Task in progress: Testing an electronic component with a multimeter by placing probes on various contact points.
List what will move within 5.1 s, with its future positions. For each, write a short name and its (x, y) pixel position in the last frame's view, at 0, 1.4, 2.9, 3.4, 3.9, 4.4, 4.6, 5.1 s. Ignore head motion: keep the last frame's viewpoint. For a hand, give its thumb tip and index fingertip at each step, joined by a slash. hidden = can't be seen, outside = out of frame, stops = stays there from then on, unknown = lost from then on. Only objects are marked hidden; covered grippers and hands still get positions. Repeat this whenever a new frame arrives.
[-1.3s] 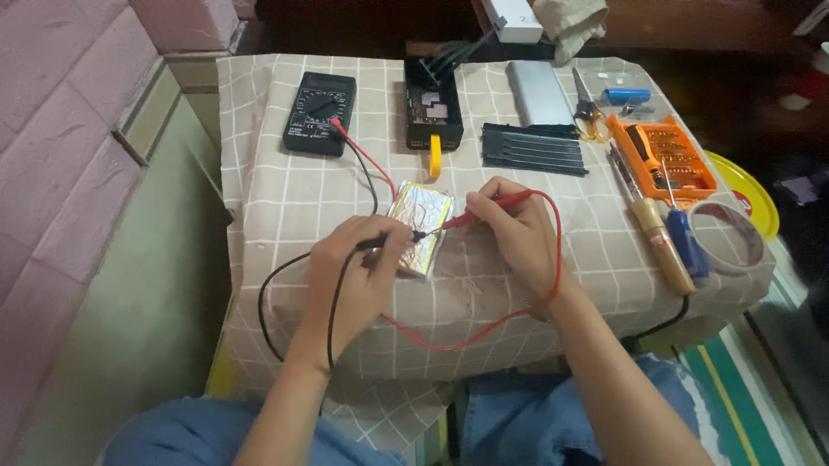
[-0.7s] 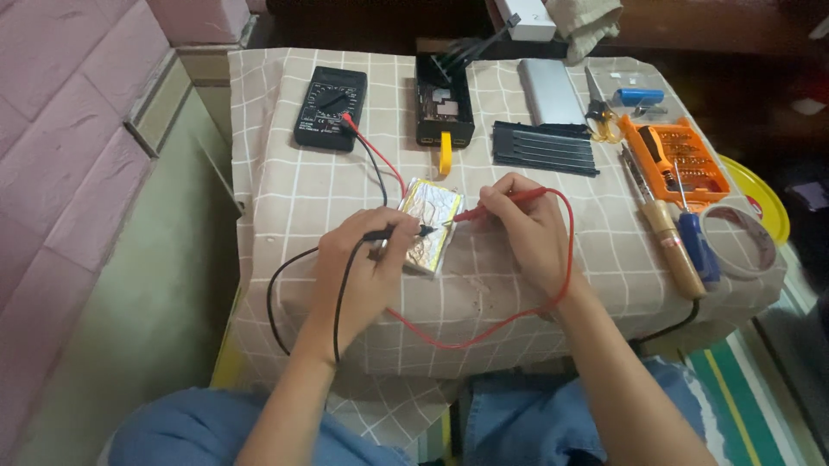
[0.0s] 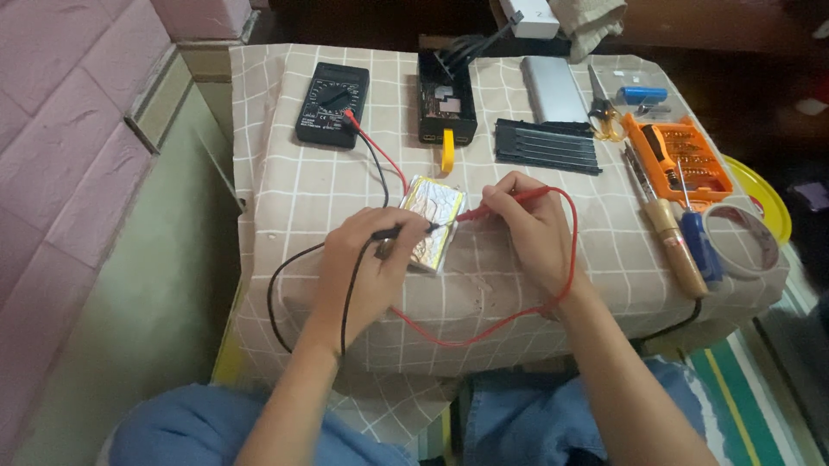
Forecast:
left hand: (423, 217)/(426, 227) (426, 219)/(429, 228) (434, 226)/(435, 228) (435, 228)/(436, 231) (438, 230)/(440, 230) (438, 229)/(440, 226) (434, 227)/(438, 226) (441, 228)/(442, 223)

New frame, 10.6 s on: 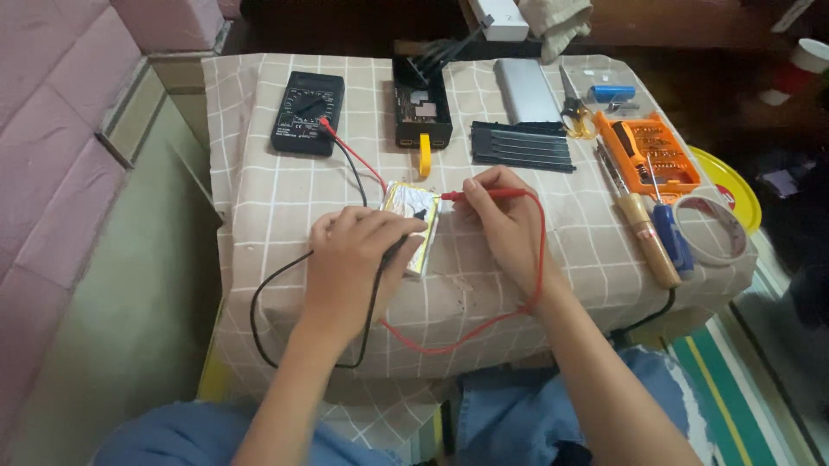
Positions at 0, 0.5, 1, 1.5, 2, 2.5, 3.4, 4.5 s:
black multimeter probe: (403, 237) (405, 232) (408, 234) (410, 232) (412, 232) (411, 231) (408, 233) (376, 224)
left hand: (427, 236)/(424, 229) (421, 232)/(424, 229) (426, 238)/(429, 223) (426, 240)/(429, 220) (428, 239)/(429, 219) (428, 237)/(429, 220) (422, 230)/(425, 223) (393, 220)/(397, 214)

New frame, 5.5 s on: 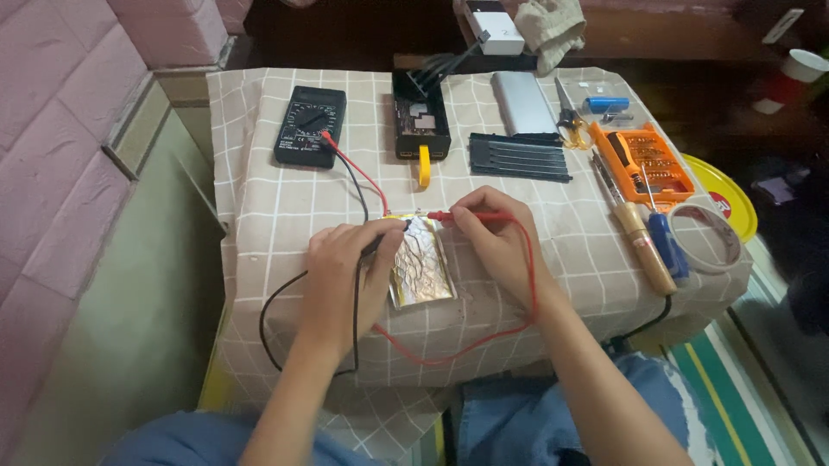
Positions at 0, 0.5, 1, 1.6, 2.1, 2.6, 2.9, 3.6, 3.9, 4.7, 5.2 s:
left hand: (402, 232)/(406, 228) (406, 234)/(412, 231) (410, 236)/(413, 232) (405, 235)/(408, 238) (407, 233)/(410, 233) (407, 237)/(411, 239) stops

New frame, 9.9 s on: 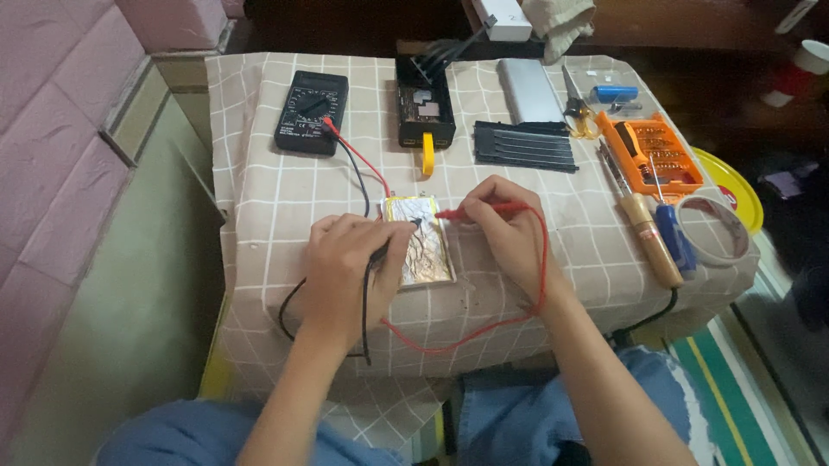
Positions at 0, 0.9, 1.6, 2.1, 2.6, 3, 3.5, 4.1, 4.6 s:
left hand: (409, 224)/(409, 232) (411, 228)/(411, 242) (410, 230)/(411, 242) (412, 231)/(412, 247) (415, 231)/(414, 250) (406, 229)/(407, 239) stops

